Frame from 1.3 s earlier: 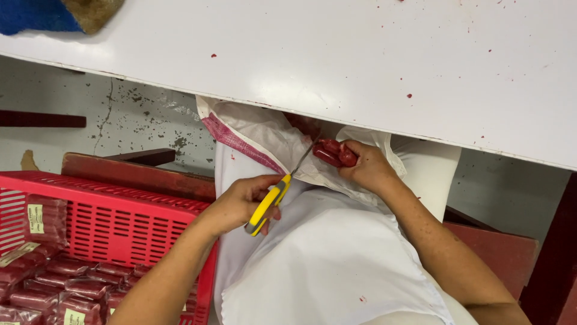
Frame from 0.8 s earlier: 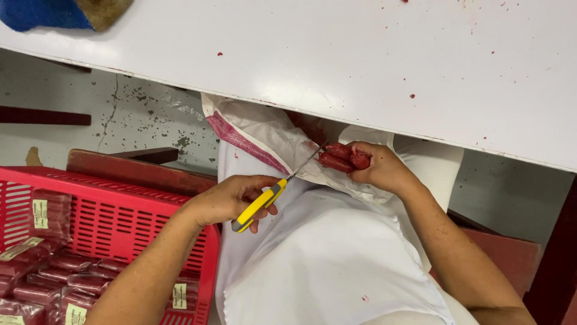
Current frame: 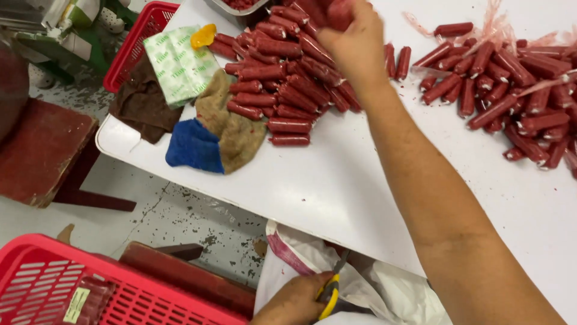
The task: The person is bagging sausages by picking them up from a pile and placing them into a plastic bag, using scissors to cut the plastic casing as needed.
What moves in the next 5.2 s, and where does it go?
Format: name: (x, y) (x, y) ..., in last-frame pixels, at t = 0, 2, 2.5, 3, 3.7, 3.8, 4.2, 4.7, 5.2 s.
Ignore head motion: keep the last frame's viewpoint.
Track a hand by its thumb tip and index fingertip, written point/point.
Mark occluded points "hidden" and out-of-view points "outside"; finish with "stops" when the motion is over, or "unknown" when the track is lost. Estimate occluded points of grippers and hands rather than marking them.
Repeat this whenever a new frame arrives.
yellow-handled scissors: (332, 287) hidden hidden (310, 271) outside outside (325, 321) (325, 324) (320, 324)
bunch of red sausages: hidden outside outside outside (372, 271) (369, 270) (381, 290) (378, 292) (375, 287)
right hand: (326, 35)/(326, 15) outside outside outside (368, 288)/(367, 265) (370, 282)/(366, 267) (379, 304)/(372, 285) (376, 304)/(370, 287) (372, 301)/(368, 279)

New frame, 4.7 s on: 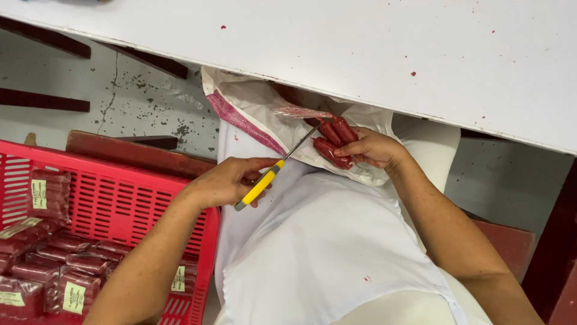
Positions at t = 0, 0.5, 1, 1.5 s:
yellow-handled scissors: (270, 174) (266, 175) (283, 172) (279, 152)
bunch of red sausages: (335, 142) (336, 140) (334, 144) (392, 108)
left hand: (261, 197)/(277, 163) (258, 201)/(273, 165) (278, 194)/(288, 160) (267, 169)/(287, 140)
right hand: (331, 152)/(329, 139) (330, 152)/(330, 134) (331, 156)/(329, 137) (389, 136)/(365, 108)

